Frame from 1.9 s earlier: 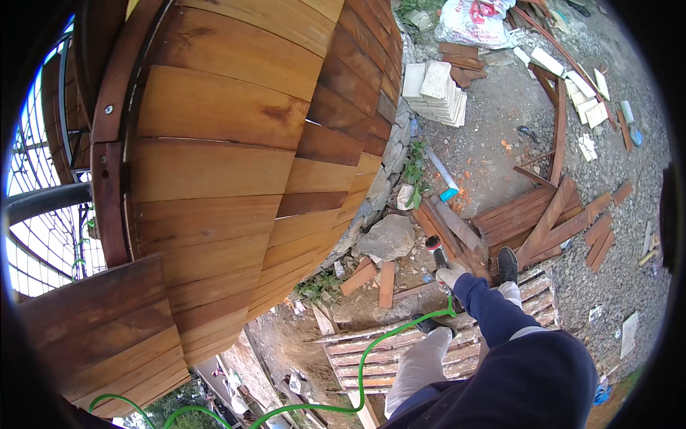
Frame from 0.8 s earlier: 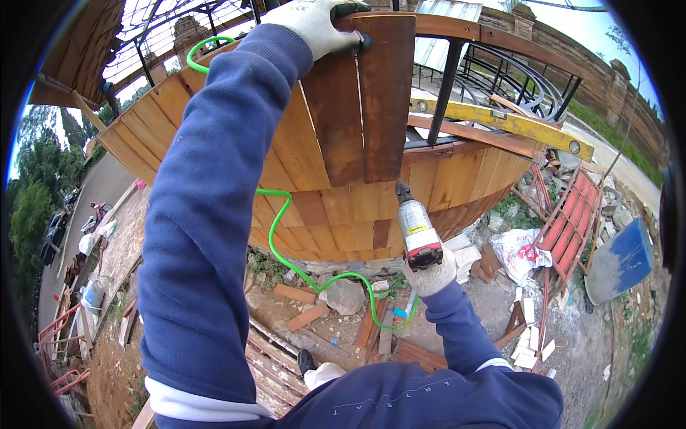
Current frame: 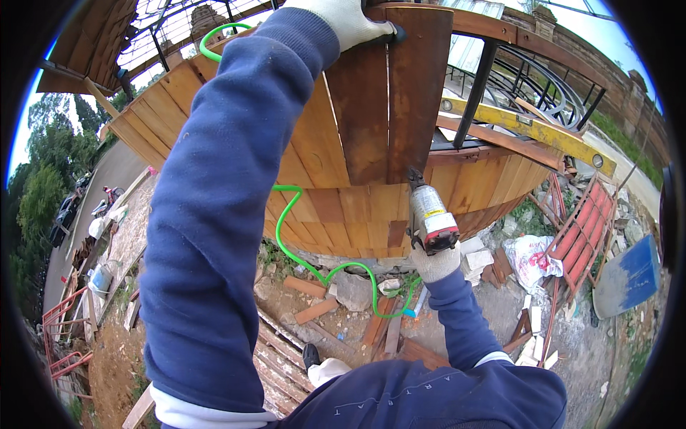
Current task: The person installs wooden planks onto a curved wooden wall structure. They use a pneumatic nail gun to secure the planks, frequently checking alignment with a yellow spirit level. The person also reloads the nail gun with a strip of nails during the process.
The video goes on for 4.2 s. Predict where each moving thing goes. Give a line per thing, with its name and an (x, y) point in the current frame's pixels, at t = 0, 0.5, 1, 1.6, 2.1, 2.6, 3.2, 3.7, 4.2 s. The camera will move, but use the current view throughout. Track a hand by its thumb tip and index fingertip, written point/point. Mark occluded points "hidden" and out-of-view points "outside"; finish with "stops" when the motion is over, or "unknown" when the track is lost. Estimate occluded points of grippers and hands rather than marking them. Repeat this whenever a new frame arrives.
pneumatic nail gun with green hose: (430, 214) (436, 215) (437, 219) (411, 219) (425, 215) (431, 215) (450, 265) (475, 261) (448, 316)
left hand: (397, 28)/outside (396, 33)/outside (393, 33)/outside (395, 32)/outside (398, 36)/(391, 0) (371, 31)/outside (362, 4)/outside outside outside
right hand: (421, 241)/(423, 222) (420, 237)/(424, 220) (423, 247)/(426, 224) (431, 224)/(414, 210) (412, 242)/(413, 228) (423, 236)/(426, 221) (433, 289)/(439, 278) (451, 291)/(464, 273) (425, 339)/(433, 328)

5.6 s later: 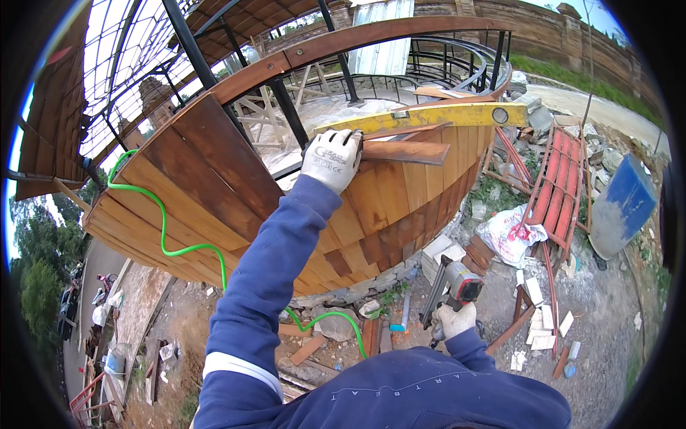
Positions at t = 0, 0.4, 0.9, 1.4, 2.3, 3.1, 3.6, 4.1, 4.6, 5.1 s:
pneumatic nail gun with green hose: (456, 283) (445, 268) (394, 244) (355, 219) (372, 217) (340, 240) (373, 227) (363, 234) (359, 229) (362, 228)
dark brown wooden plank: (391, 150) (260, 74) (287, 137) (285, 141) (275, 146) (275, 153) (273, 156) (273, 154) (272, 156) (269, 145)
left hand: (355, 149)/(357, 133) (241, 102)/(245, 97) (277, 159)/(272, 154) (273, 162)/(268, 160) (261, 85)/(242, 64) (260, 85)/(241, 64) (257, 87)/(247, 58) (260, 87)/(250, 59) stops
right hand: (441, 313)/(446, 303) (430, 298)/(433, 284) (388, 282)/(390, 264) (353, 254)/(354, 243) (360, 250)/(363, 233) (341, 272)/(341, 254) (362, 259)/(367, 246) (361, 252)/(357, 243) (366, 239)/(354, 237) (363, 248)/(356, 241)

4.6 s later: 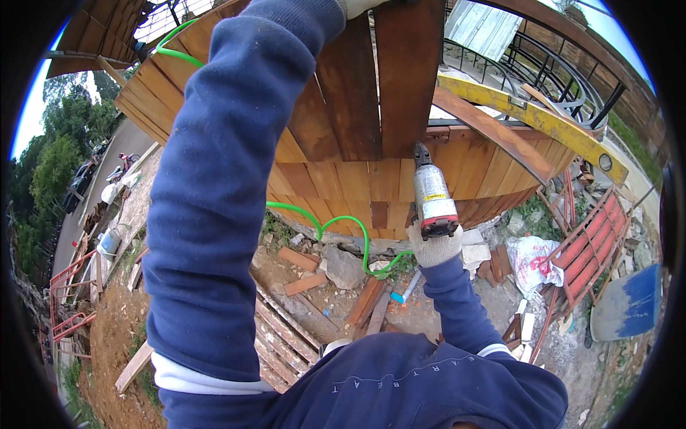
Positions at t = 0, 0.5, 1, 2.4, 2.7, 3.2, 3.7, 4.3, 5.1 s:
pneumatic nail gun with green hose: (432, 195) (433, 195) (438, 196) (451, 192) (440, 203) (416, 197) (437, 217) (468, 264) (356, 260)
left hand: outside outside outside outside outside outside outside outside (373, 301)/(361, 288)
right hand: (436, 209)/(423, 201) (427, 216)/(421, 206) (426, 216)/(424, 207) (438, 223)/(435, 194) (421, 226)/(427, 206) (410, 212)/(406, 203) (423, 251)/(428, 228) (451, 290)/(464, 270) (392, 309)/(384, 284)

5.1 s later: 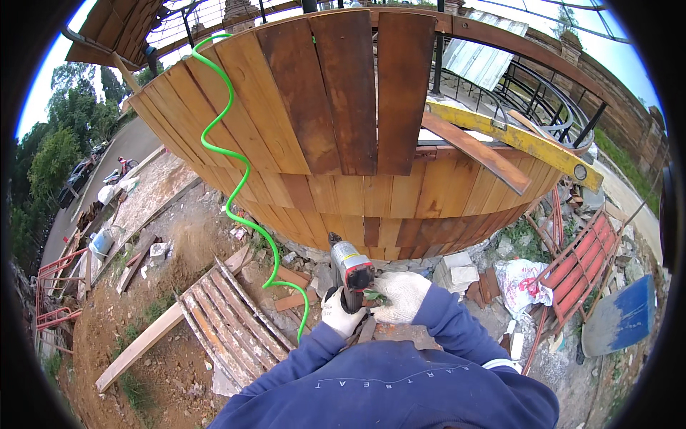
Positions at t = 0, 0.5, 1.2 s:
pneumatic nail gun with green hose: (348, 268) (308, 326) (298, 345)
yellow spirit level: (517, 137) (505, 132) (541, 157)
left hand: (364, 307)/(352, 295) (310, 347)/(296, 340) (301, 363)/(292, 360)
right hand: (383, 311)/(375, 287) (565, 161)/(561, 125) (578, 253)/(581, 239)

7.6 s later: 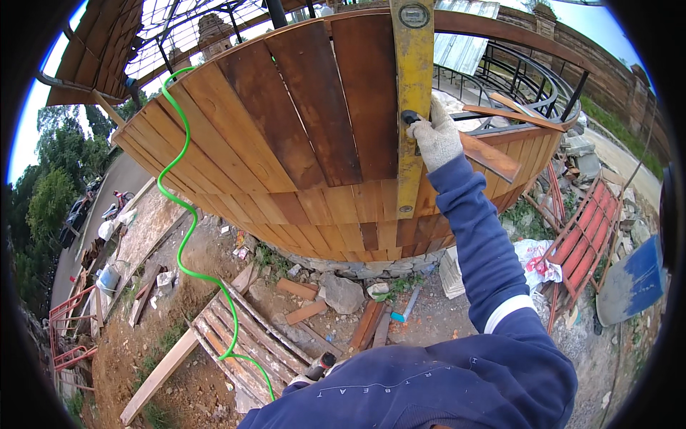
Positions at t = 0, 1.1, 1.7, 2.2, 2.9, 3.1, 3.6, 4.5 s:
pneumatic nail gun with green hose: hidden hidden (295, 233) (315, 98) (372, 77) (373, 78) (387, 82) (389, 91)
yellow spirit level: (413, 91) (411, 90) (466, 262) (469, 304) (464, 305) (464, 305) (463, 309) (453, 303)
right hand: (413, 123)/(416, 92) (414, 129)/(420, 96) (470, 305)/(480, 284) (466, 343)/(472, 329) (462, 342)/(467, 330) (460, 341)/(465, 329) (459, 343)/(465, 330) (451, 338)/(456, 328)

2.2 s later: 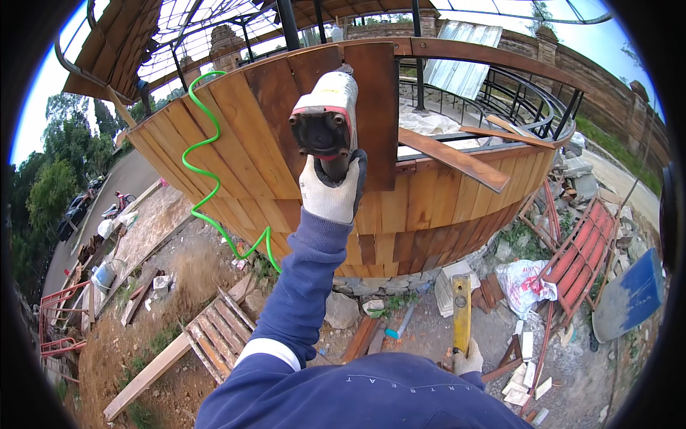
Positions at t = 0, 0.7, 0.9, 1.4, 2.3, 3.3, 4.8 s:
pneumatic nail gun with green hose: (328, 113) (376, 97) (376, 98) (388, 101) (389, 110) (395, 112) (406, 108)
yellow spirit level: (462, 315) (457, 316) (457, 317) (456, 320) (446, 315) (438, 314) (437, 312)
left hand: (355, 160)/(346, 148) (378, 145)/(364, 128) (378, 144)/(363, 127) (385, 149)/(359, 114) (384, 162)/(370, 107) (384, 163)/(389, 117) (391, 160)/(406, 120)
right hand: (458, 353)/(465, 340) (454, 352)/(460, 341) (452, 352)/(458, 341) (452, 353)/(458, 341) (444, 349)/(449, 340) (438, 346)/(443, 336) (437, 346)/(441, 337)

